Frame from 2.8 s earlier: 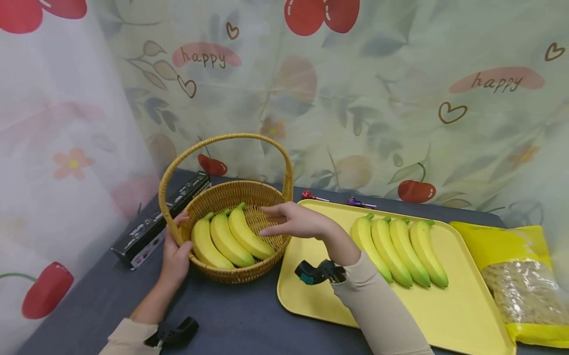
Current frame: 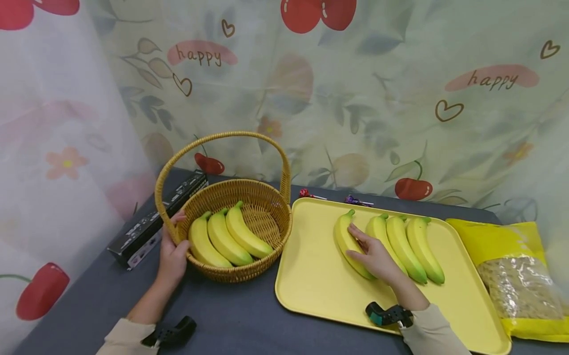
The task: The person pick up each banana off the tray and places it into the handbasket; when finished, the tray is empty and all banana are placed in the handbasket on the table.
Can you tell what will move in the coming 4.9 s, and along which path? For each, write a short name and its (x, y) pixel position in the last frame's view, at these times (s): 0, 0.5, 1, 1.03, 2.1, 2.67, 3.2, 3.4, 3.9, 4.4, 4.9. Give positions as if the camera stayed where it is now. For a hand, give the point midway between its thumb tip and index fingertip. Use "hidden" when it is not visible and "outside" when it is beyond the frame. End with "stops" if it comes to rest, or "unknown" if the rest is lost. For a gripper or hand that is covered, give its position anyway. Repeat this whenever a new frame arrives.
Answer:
yellow banana: (349, 248) (347, 247) (348, 246) (348, 247) (348, 244) (347, 243) (344, 240) (341, 235) (327, 229) (304, 228) (277, 218)
right hand: (346, 236) (343, 237) (345, 236) (345, 236) (344, 236) (344, 235) (341, 232) (340, 230) (325, 229) (306, 230) (281, 222)

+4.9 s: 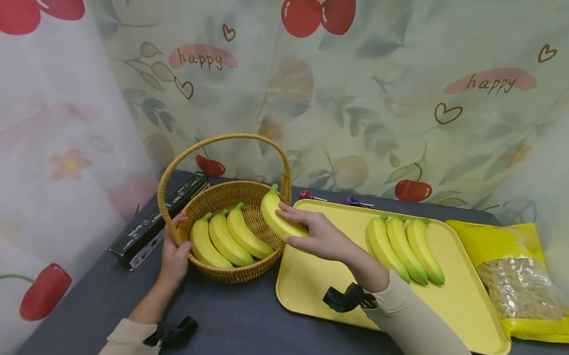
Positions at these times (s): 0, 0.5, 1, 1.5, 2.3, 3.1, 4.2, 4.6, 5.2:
yellow banana: (277, 219) (256, 211) (250, 211) (251, 215) (253, 221) stops
right hand: (281, 223) (259, 211) (250, 208) (251, 211) (251, 214) (251, 211) (252, 209) (269, 211) (318, 221)

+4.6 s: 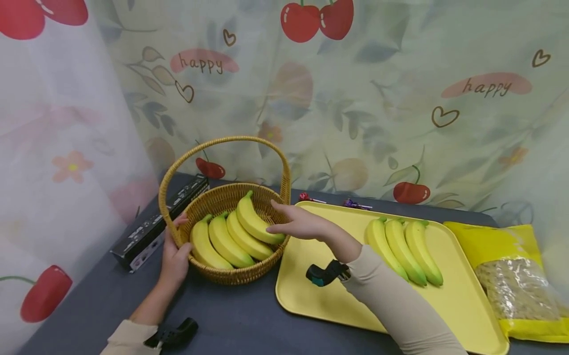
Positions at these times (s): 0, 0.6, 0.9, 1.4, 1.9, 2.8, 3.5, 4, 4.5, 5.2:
yellow banana: (381, 249) (381, 249) (381, 249) (381, 249) (381, 249) (371, 253) (368, 253) (366, 251) (368, 246) (359, 236)
right hand: (269, 212) (317, 222) (336, 227) (362, 222) (372, 224) (358, 235) (355, 237) (356, 237) (356, 233) (346, 228)

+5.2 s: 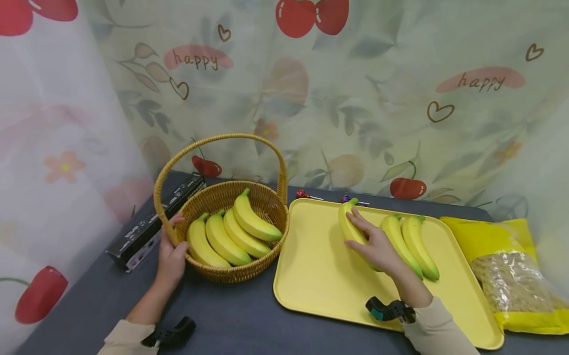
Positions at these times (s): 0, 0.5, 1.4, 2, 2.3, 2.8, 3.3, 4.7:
yellow banana: (354, 234) (331, 230) (274, 218) (243, 212) (233, 215) (232, 224) (231, 228) (235, 228)
right hand: (343, 225) (324, 228) (270, 220) (237, 207) (226, 208) (225, 213) (225, 220) (259, 218)

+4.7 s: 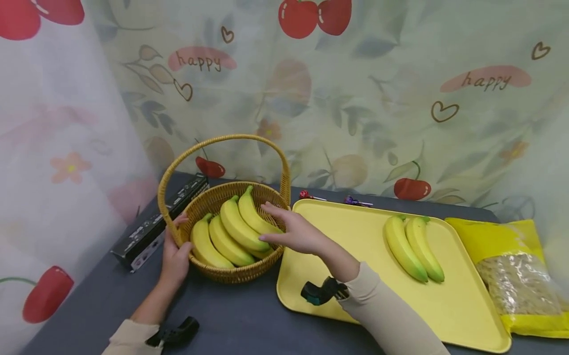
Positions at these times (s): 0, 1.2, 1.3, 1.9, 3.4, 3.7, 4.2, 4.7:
yellow banana: (401, 249) (401, 249) (401, 249) (401, 249) (389, 248) stops
right hand: (262, 218) (371, 221) (377, 220) (391, 224) (379, 234) stops

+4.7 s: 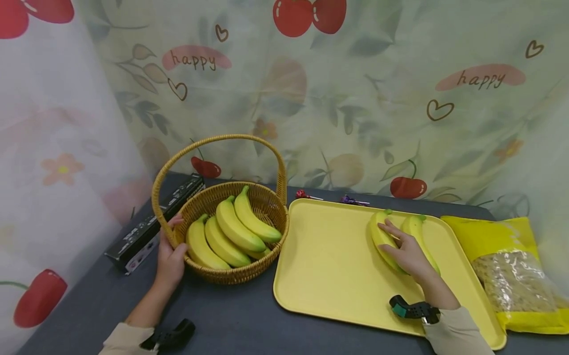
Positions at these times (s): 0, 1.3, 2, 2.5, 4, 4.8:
yellow banana: (383, 244) (344, 227) (316, 233) (278, 229) (216, 231) (215, 240)
right hand: (376, 231) (339, 227) (315, 235) (280, 235) (209, 220) (208, 227)

